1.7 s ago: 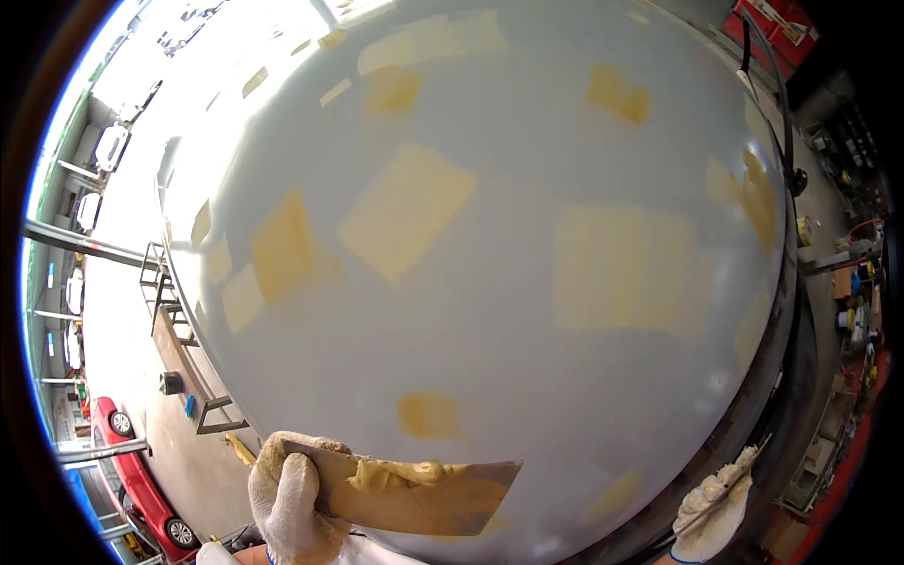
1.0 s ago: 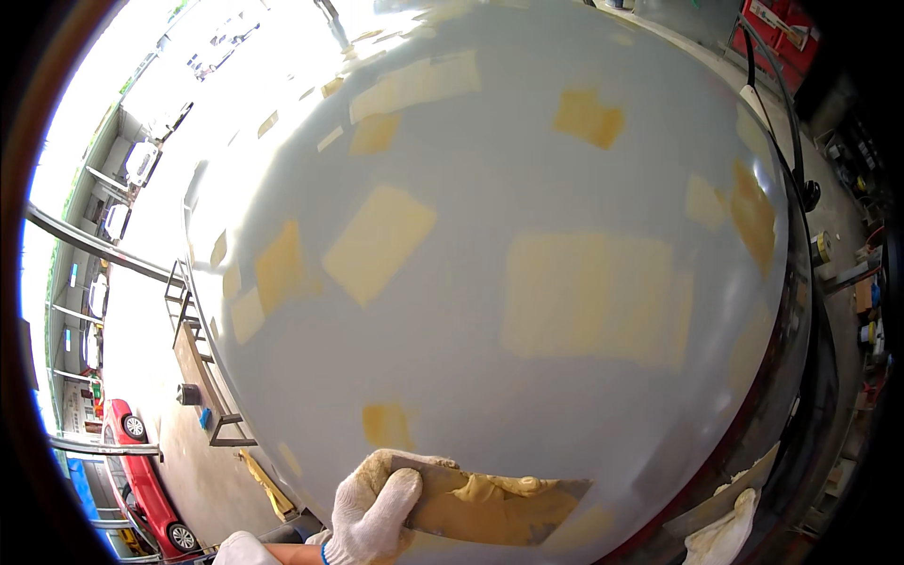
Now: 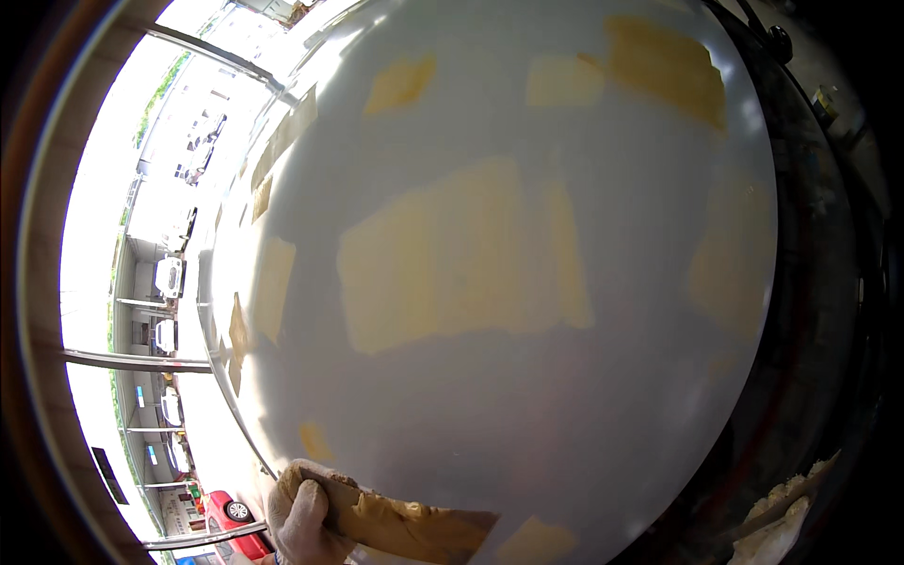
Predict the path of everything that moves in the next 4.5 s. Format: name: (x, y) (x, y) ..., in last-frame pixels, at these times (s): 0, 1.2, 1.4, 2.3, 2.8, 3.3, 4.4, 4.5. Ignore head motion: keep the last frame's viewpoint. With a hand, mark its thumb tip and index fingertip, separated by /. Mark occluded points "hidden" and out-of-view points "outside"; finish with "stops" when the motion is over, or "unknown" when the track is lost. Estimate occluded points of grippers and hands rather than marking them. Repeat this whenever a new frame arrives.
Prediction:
metal putty plate with a lump of yellow filler: (403, 525) outside (419, 545) (355, 496) (295, 482) (298, 490) (312, 490) (311, 489)
thin steel putty scraper: (784, 497) (777, 507) (759, 476) (458, 536) (299, 448) (280, 353) (281, 362) (282, 364)
left hand: (345, 495)/(344, 485) (357, 559)/(380, 547) (342, 519)/(365, 512) (298, 482)/(321, 471) (267, 467)/(283, 459) (266, 486)/(271, 478) (275, 486)/(281, 474) (274, 484)/(279, 472)
right hand: (789, 499)/(808, 464) (804, 501)/(814, 458) (790, 477)/(800, 434) outside/(421, 564) (303, 509)/(286, 501) (294, 386)/(274, 377) (290, 397)/(274, 389) (290, 400)/(275, 392)

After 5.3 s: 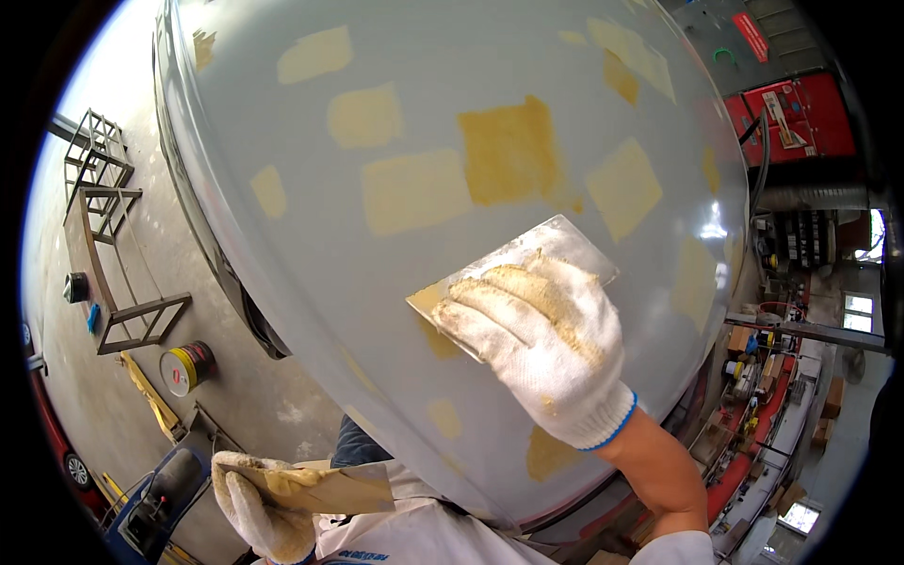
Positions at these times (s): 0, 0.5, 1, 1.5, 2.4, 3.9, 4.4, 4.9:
metal putty plate with a lump of yellow filler: (328, 489) (395, 500) (472, 474) (612, 446) (686, 449) (616, 324) (580, 353) (595, 359)
thin steel putty scraper: (511, 278) (552, 443) (640, 455) (621, 468) (733, 453) (670, 453) (671, 443) (672, 445)
left hand: (231, 485)/(224, 449) (306, 470)/(319, 464) (353, 485)/(372, 458) (566, 508)/(565, 462) (705, 421)/(694, 410) (645, 289)/(621, 269) (612, 283)/(601, 266) (617, 282)/(627, 290)
right hand: (496, 339)/(469, 319) (551, 492)/(550, 475) (646, 459)/(653, 423) (637, 457)/(633, 429) (726, 465)/(742, 439) (676, 457)/(672, 447) (684, 442)/(676, 433) (682, 443)/(677, 433)

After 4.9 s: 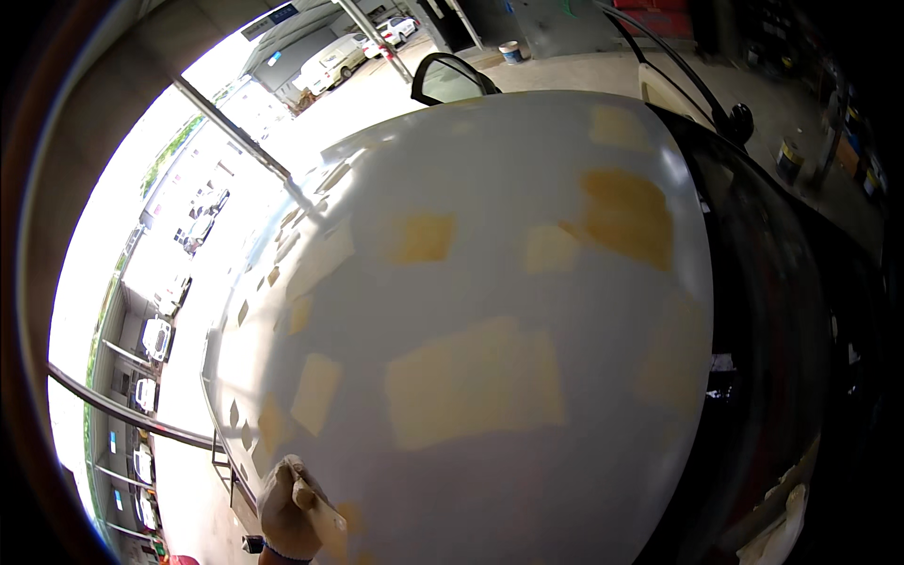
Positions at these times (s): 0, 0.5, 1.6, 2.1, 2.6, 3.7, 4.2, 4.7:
metal putty plate with a lump of yellow filler: (322, 516) (331, 526) (291, 531) outside outside outside outside outside
thin steel putty scraper: (777, 501) (784, 491) (754, 538) (763, 553) outside outside (807, 531) hidden
left hand: (275, 469)/(295, 469) (270, 471)/(293, 478) (282, 481)/(311, 500) (265, 533)/(297, 559) outside outside outside (225, 532)/(234, 537)
right hand: (793, 487)/(787, 472) (795, 482)/(787, 467) (776, 533)/(776, 517) (787, 546)/(797, 518) unknown

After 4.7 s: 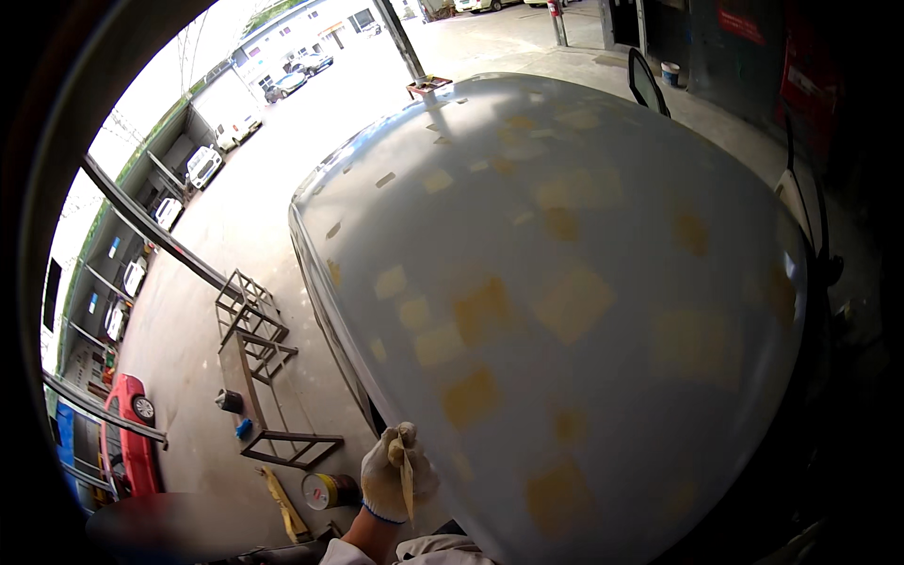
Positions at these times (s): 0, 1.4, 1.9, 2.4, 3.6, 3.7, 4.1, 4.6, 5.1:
metal putty plate with a lump of yellow filler: (405, 477) (355, 415) (361, 411) (381, 394) (467, 310) (469, 307) (447, 331) (390, 437) (334, 517)
thin steel putty scraper: hidden (782, 527) (770, 540) (773, 524) (740, 373) (641, 317) (526, 324) (692, 471) (650, 514)
left hand: (376, 429)/(397, 437) (339, 384)/(348, 384) (354, 379)/(361, 381) (381, 359)/(391, 363) (435, 322)/(432, 300) (428, 317)/(430, 299) (401, 327)/(412, 319) (345, 412)/(361, 413) (296, 514)/(306, 505)

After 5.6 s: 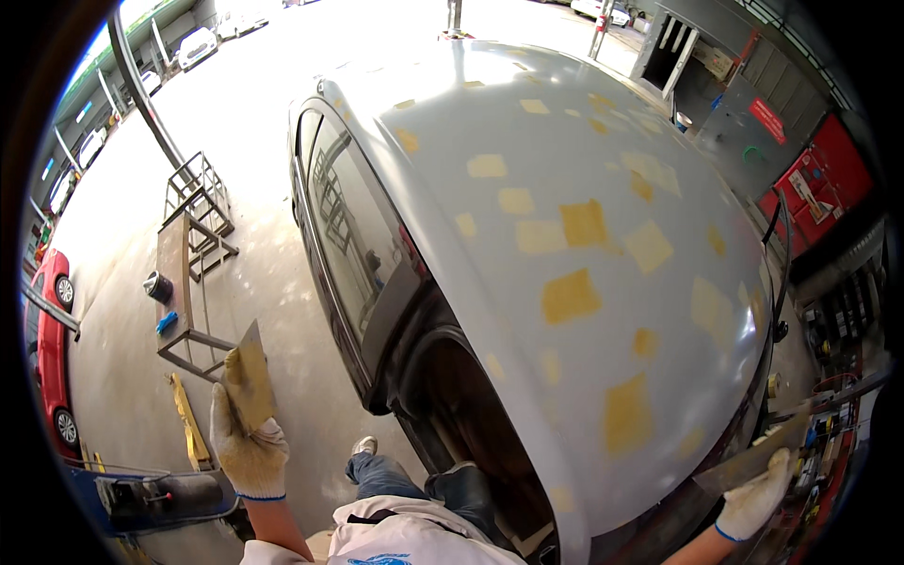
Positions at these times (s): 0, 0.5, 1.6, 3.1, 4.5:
metal putty plate with a lump of yellow filler: (251, 379) (305, 334) (313, 225) (333, 210) (328, 208)
thin steel putty scraper: (753, 456) (545, 552) (301, 258) (487, 140) (487, 136)
left hand: (220, 402)/(234, 376) (277, 314)/(288, 306) (286, 225)/(300, 210) (334, 177)/(343, 192) (331, 173)/(340, 186)
right hand: (782, 455)/(783, 434) outside (292, 276)/(286, 255) (491, 142)/(495, 136) (486, 140)/(491, 136)

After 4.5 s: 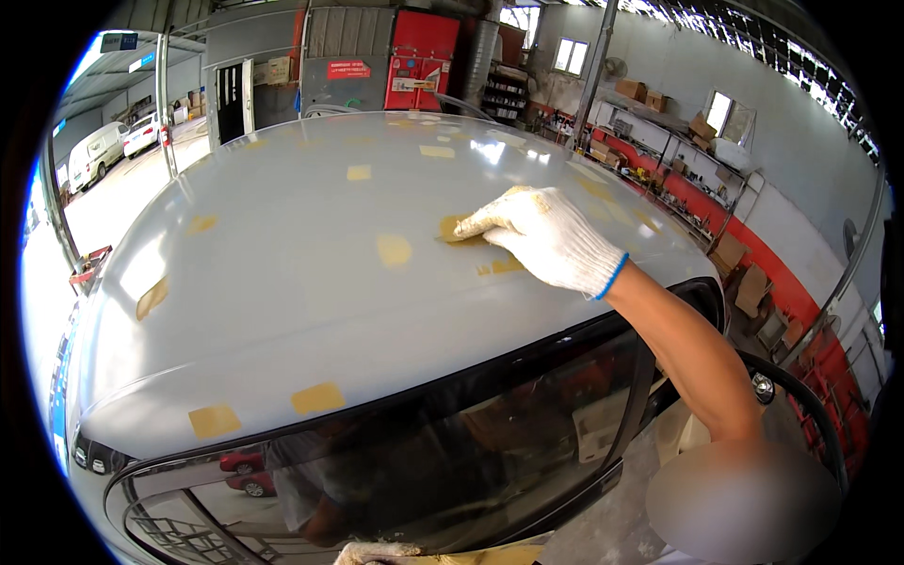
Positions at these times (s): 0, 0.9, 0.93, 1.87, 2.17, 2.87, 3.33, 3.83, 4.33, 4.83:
metal putty plate with a lump of yellow filler: (487, 557) (469, 539) (477, 541) outside outside outside outside outside outside hidden
thin steel putty scraper: (466, 234) (567, 534) (570, 532) (542, 245) (645, 237) (694, 527) outside outside outside outside
black front passenger door with beige lining: (780, 417) (780, 417) (780, 417) (780, 417) (780, 417) (780, 417) (780, 417) (770, 510) (734, 564) (722, 546)
left hand: (377, 563)/(397, 547) (422, 547)/(426, 522) (418, 547)/(426, 520) outside/(319, 561) outside outside outside outside outside unknown
right hand: (488, 234)/(468, 229) (621, 516)/(583, 502) (617, 523)/(578, 506) (556, 248)/(536, 238) (652, 273)/(630, 252) (715, 521)/(704, 506) outside unknown

